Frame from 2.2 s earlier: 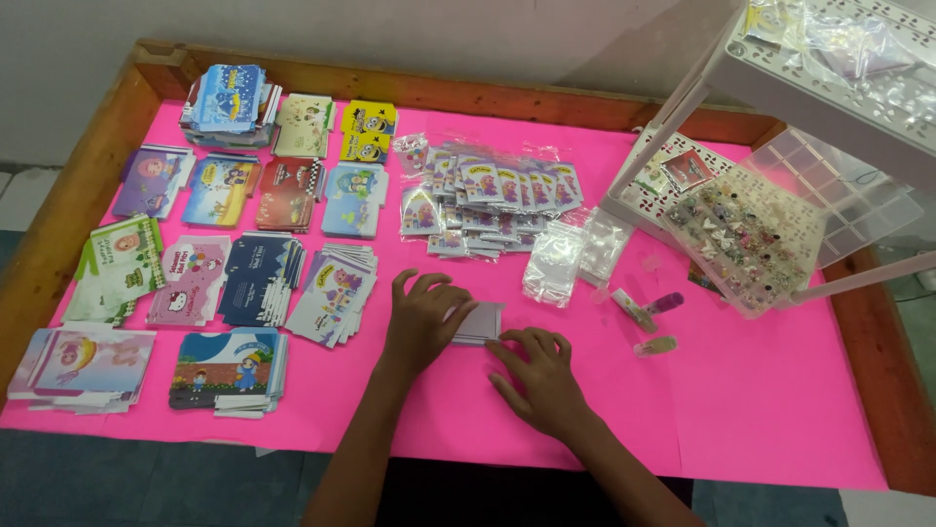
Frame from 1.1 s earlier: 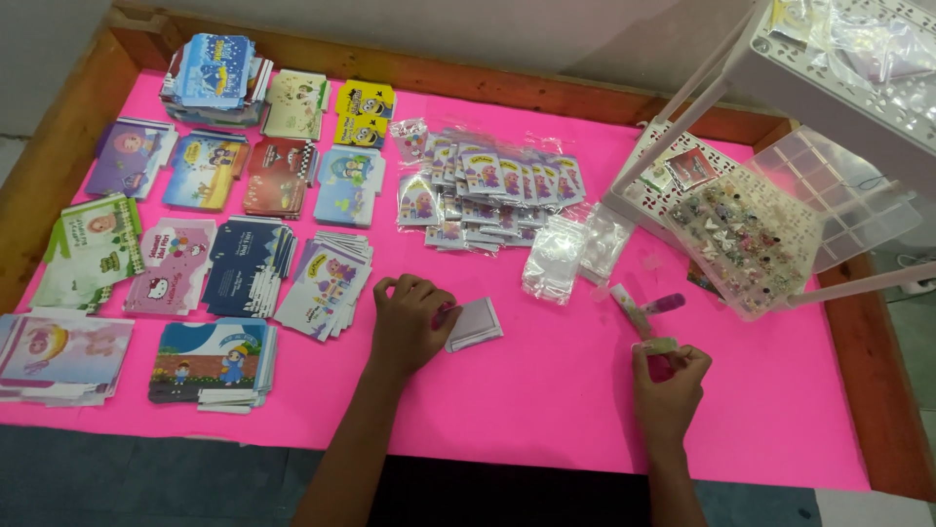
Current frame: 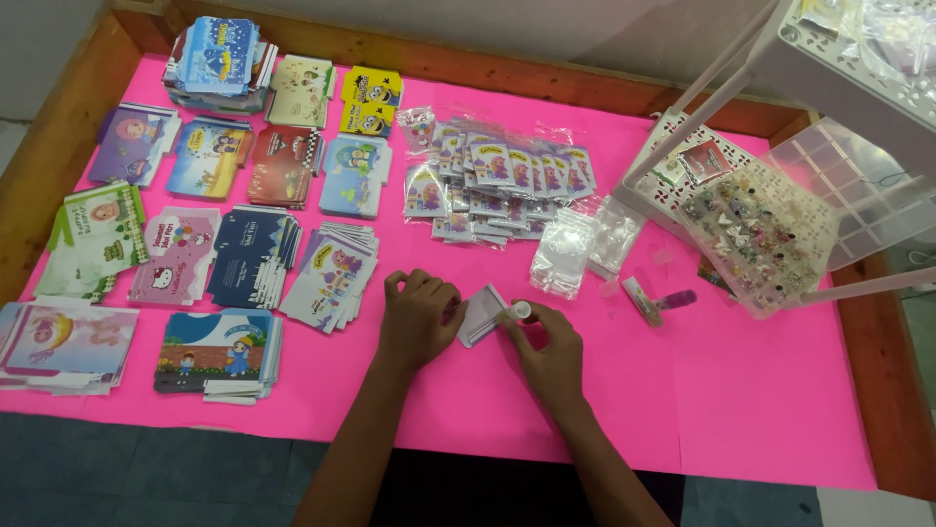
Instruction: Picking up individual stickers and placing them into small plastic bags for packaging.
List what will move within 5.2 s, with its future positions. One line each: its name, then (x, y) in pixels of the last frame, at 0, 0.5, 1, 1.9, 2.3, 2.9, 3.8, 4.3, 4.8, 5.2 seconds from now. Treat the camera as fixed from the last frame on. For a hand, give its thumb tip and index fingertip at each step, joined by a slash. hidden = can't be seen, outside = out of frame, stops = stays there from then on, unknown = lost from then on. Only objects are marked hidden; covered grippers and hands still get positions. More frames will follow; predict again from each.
white and green glue stick: (513, 313) (514, 311) (509, 330) (521, 307) (521, 323) (630, 318) (666, 332) stops
left hand: (459, 303)/(455, 305) (458, 302)/(455, 305) (465, 303)/(464, 299) (467, 306)/(468, 300) (468, 303)/(468, 300) (468, 305)/(469, 298) (472, 314)/(472, 302) (473, 318)/(466, 319) stops
right hand: (502, 322)/(514, 305) (506, 320)/(519, 304) (504, 347)/(509, 325) (515, 321)/(517, 302) (516, 338)/(515, 317) (616, 330)/(631, 303) (643, 337)/(664, 330) (623, 358)/(629, 339) (495, 334)/(494, 308) (499, 330)/(492, 307)

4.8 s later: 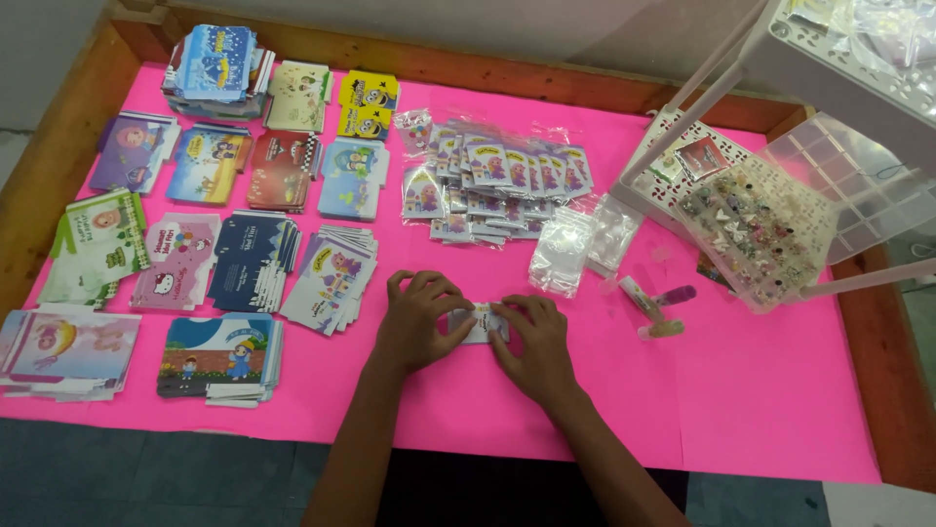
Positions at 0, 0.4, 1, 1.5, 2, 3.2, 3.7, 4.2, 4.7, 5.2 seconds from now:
small purple cartoon paper envelope: (478, 324) (478, 323) (472, 321) (473, 324) (475, 322) (486, 299) (497, 319) (483, 313) (480, 312) (483, 320)
small clear plastic bag: (559, 253) (559, 253) (559, 253) (559, 253) (559, 253) (559, 253) (559, 253) (559, 253) (559, 253) (551, 277)
left hand: (469, 322)/(469, 310) (468, 324)/(470, 308) (462, 337)/(456, 309) (469, 336)/(464, 308) (450, 328)/(456, 305) (482, 316)/(473, 332) (496, 331)/(481, 344) (491, 323)/(471, 344) (486, 323)/(471, 341) (491, 329)/(483, 338)
right hand: (491, 334)/(490, 308) (496, 329)/(489, 306) (499, 334)/(489, 305) (499, 339)/(489, 305) (511, 345)/(489, 304) (495, 332)/(494, 331) (511, 322)/(505, 315) (539, 291)/(547, 266) (538, 290)/(545, 291) (544, 313)/(548, 307)

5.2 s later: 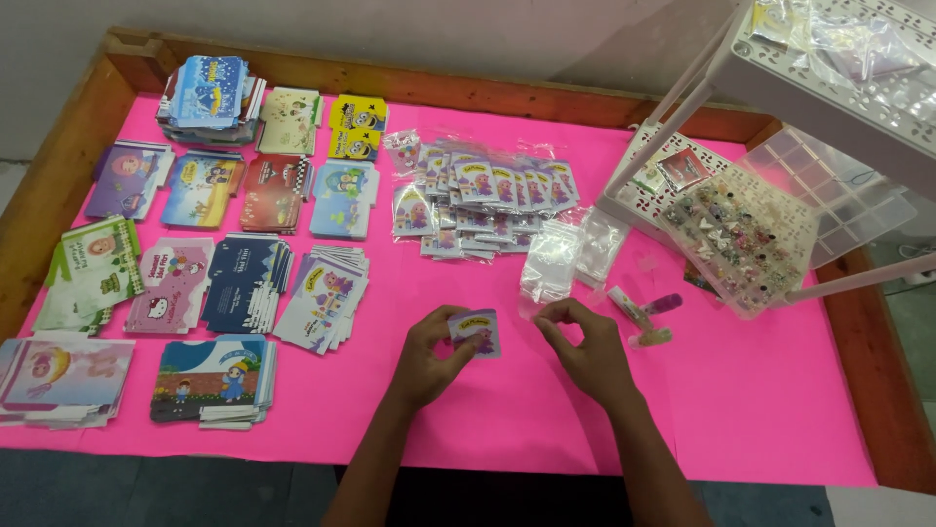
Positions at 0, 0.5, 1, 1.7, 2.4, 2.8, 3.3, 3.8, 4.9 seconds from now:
small purple cartoon paper envelope: (475, 334) (479, 338) (488, 322) (476, 353) (481, 346) (478, 287) (485, 288) (475, 308) (462, 352)
small clear plastic bag: (541, 290) (507, 283) (481, 301) (458, 309) (443, 311) (456, 340) (460, 342) stops
left hand: (484, 342)/(476, 352) (484, 349)/(486, 343) (476, 337)/(478, 335) (451, 325)/(442, 286) (449, 318)/(456, 314) (467, 332)/(471, 324) stops
right hand: (536, 325)/(540, 320) (504, 295)/(497, 284) (499, 319)/(500, 312) (486, 349)/(486, 346) (491, 340)/(490, 335) (499, 281)/(493, 287) (501, 282)/(498, 291) (484, 303)/(491, 310) (472, 332)/(475, 326)

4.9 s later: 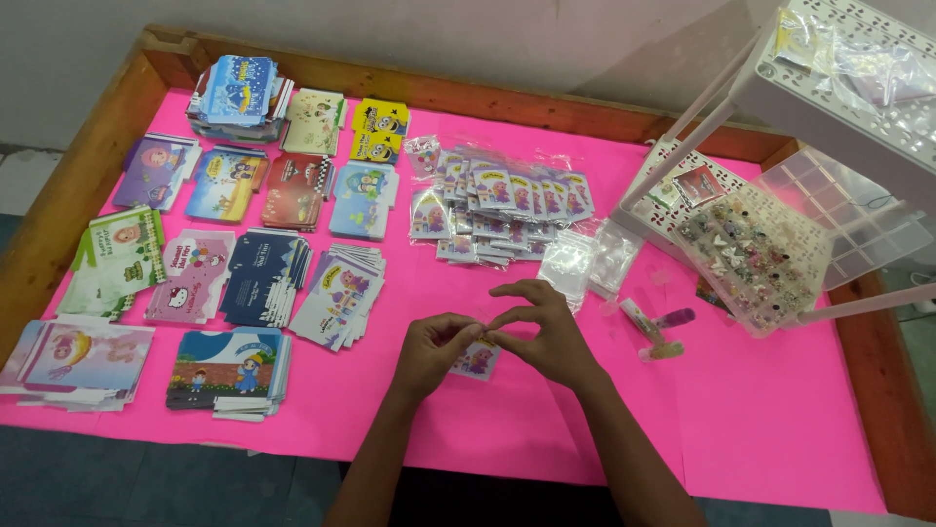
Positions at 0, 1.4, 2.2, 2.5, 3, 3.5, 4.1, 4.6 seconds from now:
small purple cartoon paper envelope: (475, 356) (530, 192) hidden hidden hidden hidden hidden hidden
small clear plastic bag: (475, 353) (530, 190) hidden hidden hidden hidden hidden hidden
small purple cartoon paper envelope: (335, 300) (335, 300) (335, 300) (337, 290) (370, 281) (500, 303) (480, 311) (475, 318)
left hand: (479, 333)/(484, 328) (455, 303)/(470, 301) (401, 305)/(392, 288) (377, 297)/(362, 287) (384, 291)/(380, 281) (506, 348)/(514, 331) (483, 355)/(477, 340) (474, 357)/(476, 350)
right hand: (487, 336)/(490, 331) (542, 194)/(543, 185) (480, 359)/(476, 349) (483, 357)/(477, 349) (483, 356)/(478, 348) (522, 336)/(522, 317) (495, 349)/(489, 344) (489, 350)/(492, 351)

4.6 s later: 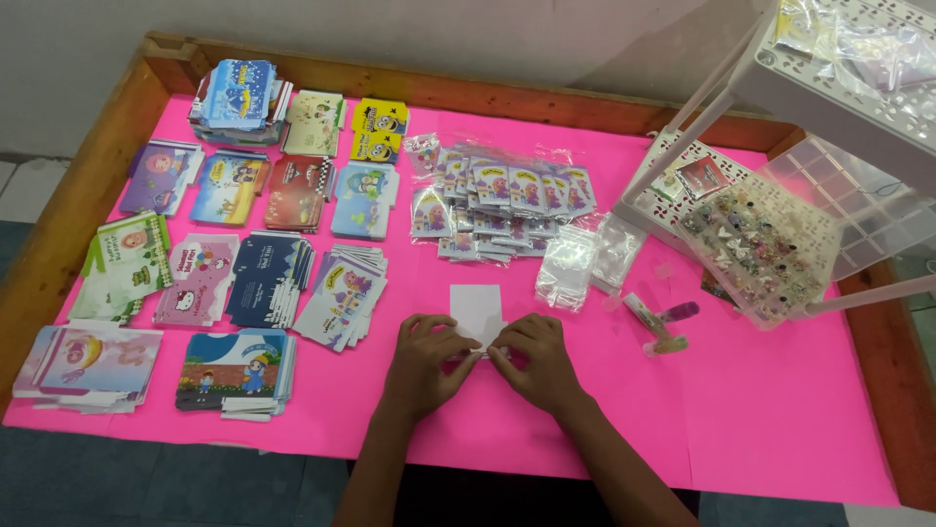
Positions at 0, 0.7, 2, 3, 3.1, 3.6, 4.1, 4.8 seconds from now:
small purple cartoon paper envelope: (475, 318) (475, 319) (479, 321) (474, 320) (475, 321) (475, 322) (475, 314) (500, 323)
left hand: (475, 357)/(477, 349) (474, 356)/(472, 350) (457, 358)/(471, 347) (457, 361)/(467, 341) (478, 358)/(474, 336) (455, 360)/(467, 340) (473, 355)/(478, 350) (476, 356)/(481, 343)
right hand: (490, 349)/(493, 350) (486, 353)/(490, 344) (499, 360)/(497, 347) (502, 361)/(494, 345) (501, 361)/(494, 345) (503, 361)/(494, 345) (522, 349)/(498, 325) (513, 343)/(502, 334)

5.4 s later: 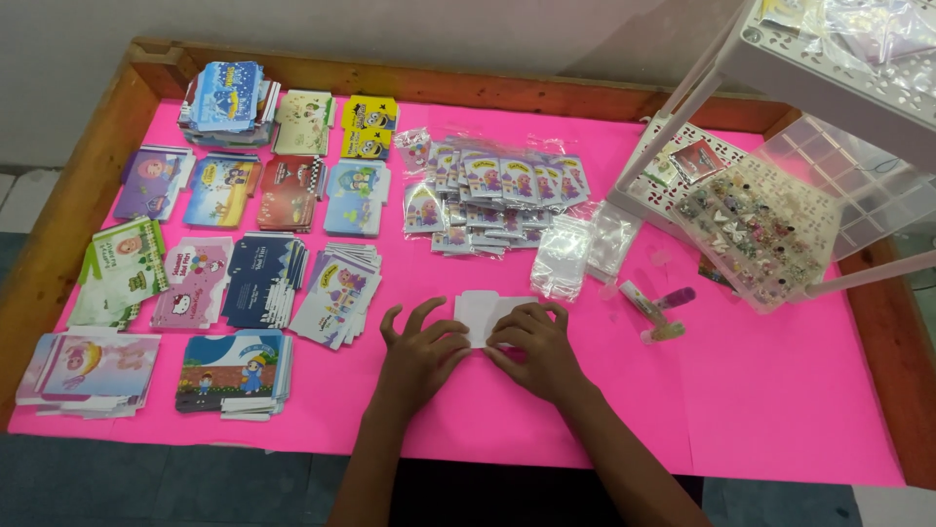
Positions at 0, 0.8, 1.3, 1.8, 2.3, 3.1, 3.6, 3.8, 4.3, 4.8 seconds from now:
left hand: (470, 348)/(464, 348) (466, 344)/(459, 310) (478, 345)/(447, 287) (479, 344)/(440, 284) (446, 333)/(447, 301) (468, 337)/(466, 315) (467, 334)/(466, 310) (466, 334)/(472, 307) (464, 335)/(470, 302) (464, 335)/(472, 314)

